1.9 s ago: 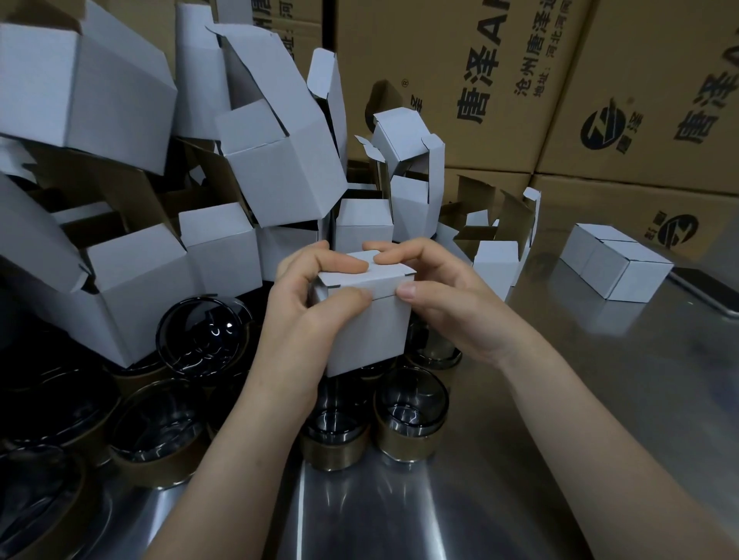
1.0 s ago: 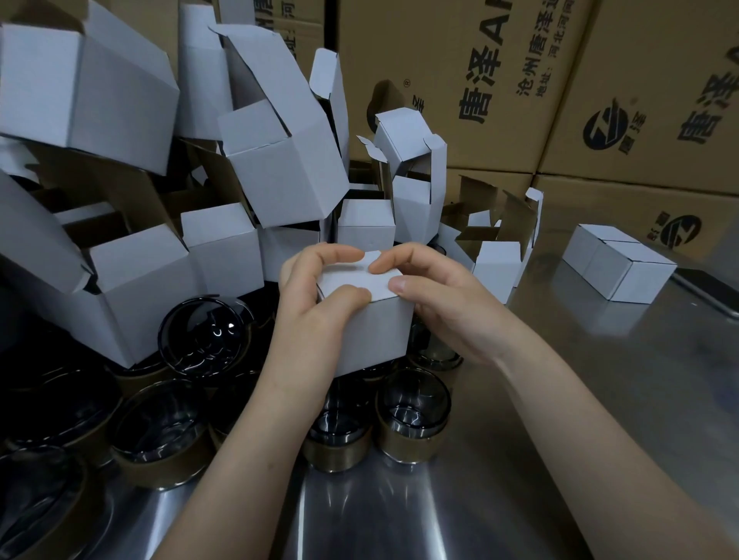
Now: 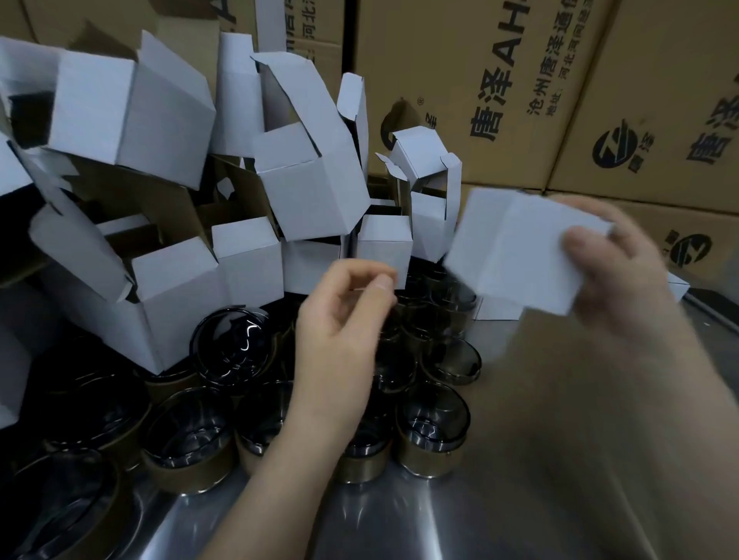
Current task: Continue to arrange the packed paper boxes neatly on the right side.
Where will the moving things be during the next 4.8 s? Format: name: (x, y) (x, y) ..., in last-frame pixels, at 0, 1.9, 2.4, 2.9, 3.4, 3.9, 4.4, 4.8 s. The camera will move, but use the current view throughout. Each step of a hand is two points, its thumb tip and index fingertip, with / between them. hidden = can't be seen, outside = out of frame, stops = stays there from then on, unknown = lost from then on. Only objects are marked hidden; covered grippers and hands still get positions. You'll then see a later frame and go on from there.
small white paper box: (525, 251) hidden (583, 254) stops
small white paper box: (497, 307) (497, 307) (497, 307) (498, 298) (502, 279) (414, 310) (372, 296) (374, 300)
smoked glass cup with brown band: (450, 369) (450, 369) (450, 369) (450, 369) (450, 369) (450, 369) (450, 369) (468, 369)

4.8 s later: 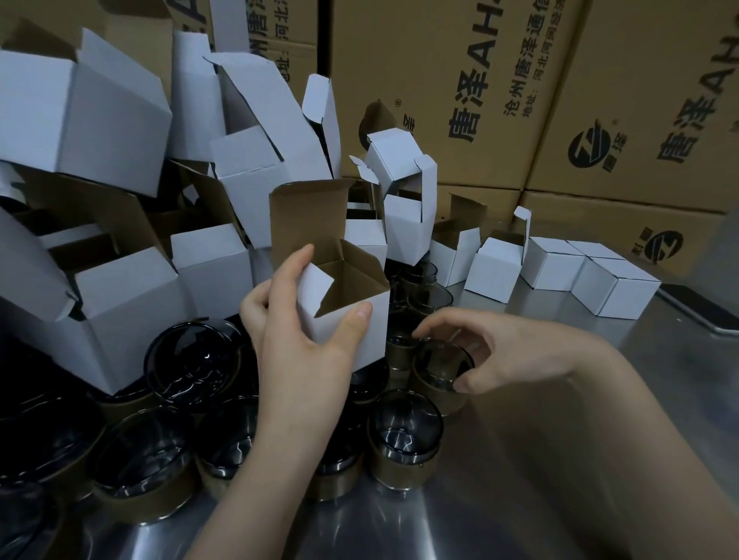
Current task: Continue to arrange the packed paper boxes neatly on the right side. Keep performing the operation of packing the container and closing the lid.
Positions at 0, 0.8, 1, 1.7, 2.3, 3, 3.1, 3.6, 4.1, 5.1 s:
small white paper box: (341, 309) (341, 311) (347, 309) (371, 313) (369, 314) (369, 314) (369, 313) (364, 318) (361, 326) (369, 331)
smoked glass cup with brown band: (442, 375) (441, 321) (445, 284) (400, 255) (380, 269) (371, 291) (372, 292) (367, 304) hidden hidden
left hand: (368, 304)/(322, 251) (373, 312)/(318, 245) (391, 314)/(327, 245) (419, 334)/(362, 252) (407, 329)/(352, 248) (402, 326)/(352, 246) (402, 325)/(353, 245) (385, 316)/(336, 240) (345, 284)/(352, 249) (338, 275)/(358, 278)
right hand: (452, 387)/(412, 335) (466, 313)/(432, 279) (481, 307)/(440, 244) (431, 285)/(450, 194) (386, 293)/(378, 229) (366, 318)/(373, 278) (365, 318)/(373, 281) (419, 216)/(395, 214) (370, 268)/(374, 242) (379, 284)/(369, 278)

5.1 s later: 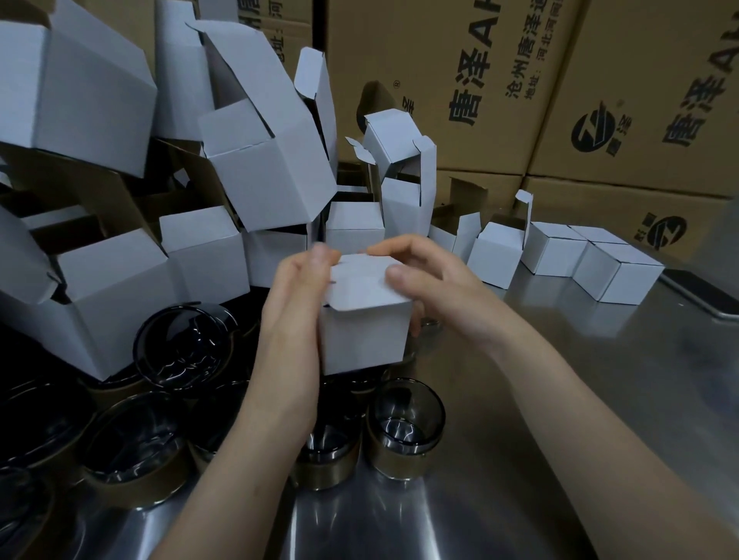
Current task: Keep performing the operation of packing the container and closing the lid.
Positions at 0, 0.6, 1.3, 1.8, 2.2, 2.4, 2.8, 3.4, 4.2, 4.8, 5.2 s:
small white paper box: (365, 314) (362, 312) (365, 313) (367, 315) (369, 317) (371, 317) (368, 318) (368, 319) (362, 316) (550, 273) (563, 288)
left hand: (331, 256)/(353, 259) (381, 286)/(368, 262) (366, 276)/(361, 256) (365, 272)/(365, 259) (367, 279)/(367, 262) (369, 280)/(369, 262) (371, 283)/(371, 264) (351, 286)/(371, 271) (346, 291)/(354, 255) (354, 296)/(378, 291) (357, 300)/(382, 296)
right hand: (375, 267)/(365, 261) (384, 290)/(370, 252) (383, 276)/(370, 254) (383, 276)/(367, 253) (383, 280)/(367, 257) (392, 251)/(364, 258) (387, 263)/(362, 263) (386, 271)/(363, 261) (377, 315)/(360, 265) (567, 263)/(587, 236) (574, 284)/(587, 268)

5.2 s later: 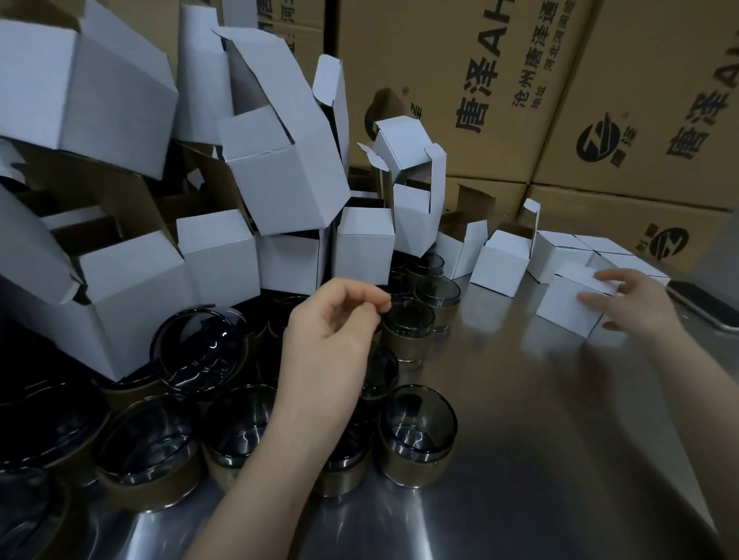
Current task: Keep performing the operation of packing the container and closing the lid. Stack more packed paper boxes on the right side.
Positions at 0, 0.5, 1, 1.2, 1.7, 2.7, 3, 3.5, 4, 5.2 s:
small white paper box: (576, 299) (573, 277) (573, 272) (594, 281) stops
small white paper box: (502, 261) (502, 261) (502, 261) (502, 261) (500, 264) (445, 240) (394, 277) (400, 288) (355, 301) (364, 305)
smoked glass cup with brown band: (409, 330) (409, 330) (409, 330) (409, 330) (409, 330) (409, 330) (409, 330) (409, 330) (411, 328) (448, 260)
left hand: (371, 306)/(397, 303) (371, 308)/(400, 304) (372, 307)/(401, 304) (373, 308)/(399, 305) (373, 310)/(399, 306) (396, 296)/(365, 234) (410, 291)/(353, 214) (380, 216)/(368, 216) (297, 208)/(320, 243) (352, 235)/(337, 231)
right hand: (581, 294)/(594, 278) (578, 290)/(583, 268) (566, 285)/(575, 253) (518, 272)/(515, 236) (502, 254)/(512, 239) (486, 231)/(494, 232) (429, 261)/(432, 266) (465, 257)/(449, 226) (420, 306)/(418, 280) (482, 245)/(472, 223)

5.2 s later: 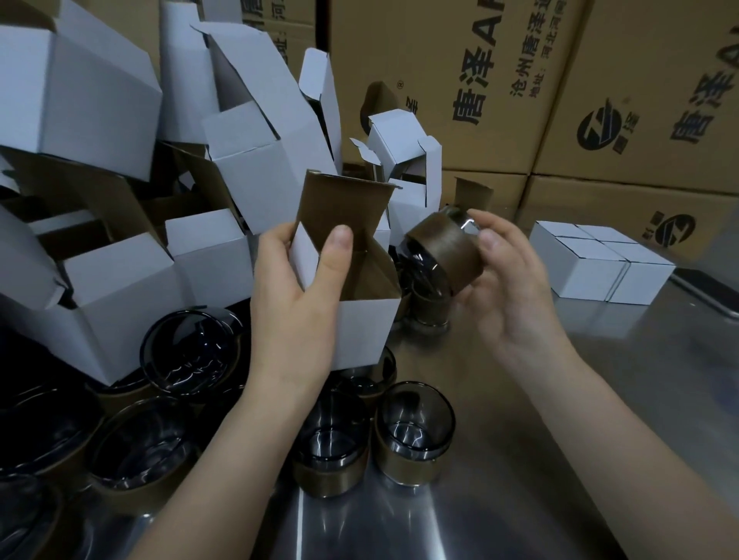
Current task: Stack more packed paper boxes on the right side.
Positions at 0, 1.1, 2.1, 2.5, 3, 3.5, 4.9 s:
small white paper box: (348, 300) (373, 309) (360, 303) (356, 302) (358, 303) (356, 302) (356, 314)
smoked glass cup with brown band: (442, 253) (413, 238) (358, 255) (363, 265) hidden hidden hidden
left hand: (340, 230)/(326, 227) (344, 243)/(351, 216) (333, 235)/(332, 208) (332, 237)/(322, 208) (328, 241)/(314, 204) (319, 237)/(311, 205) (332, 275)/(326, 218)
right hand: (476, 237)/(466, 215) (449, 236)/(465, 206) (352, 281)/(362, 215) (341, 297)/(346, 242) (340, 296)/(346, 261) (335, 296)/(339, 258) (376, 266)/(371, 228)

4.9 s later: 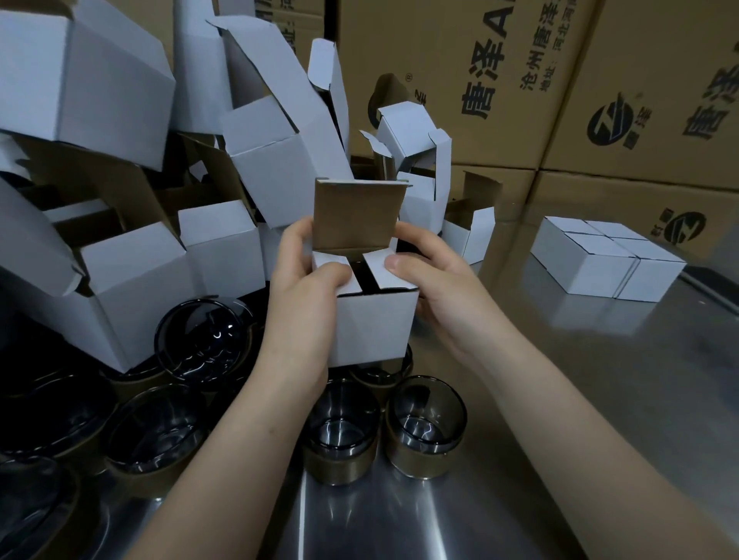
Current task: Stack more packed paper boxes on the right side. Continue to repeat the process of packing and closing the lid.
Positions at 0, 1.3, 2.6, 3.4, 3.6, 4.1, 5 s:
left hand: (342, 267)/(338, 209) (351, 269)/(356, 236) (370, 269)/(364, 249) (365, 262)/(370, 254) (351, 263)/(370, 257) (357, 276)/(366, 257) (369, 278)/(372, 259)
right hand: (387, 258)/(382, 220) (383, 272)/(370, 242) (394, 255)/(373, 244) (389, 264)/(369, 247) (387, 270)/(367, 252) (385, 285)/(364, 259) (395, 292)/(359, 264)

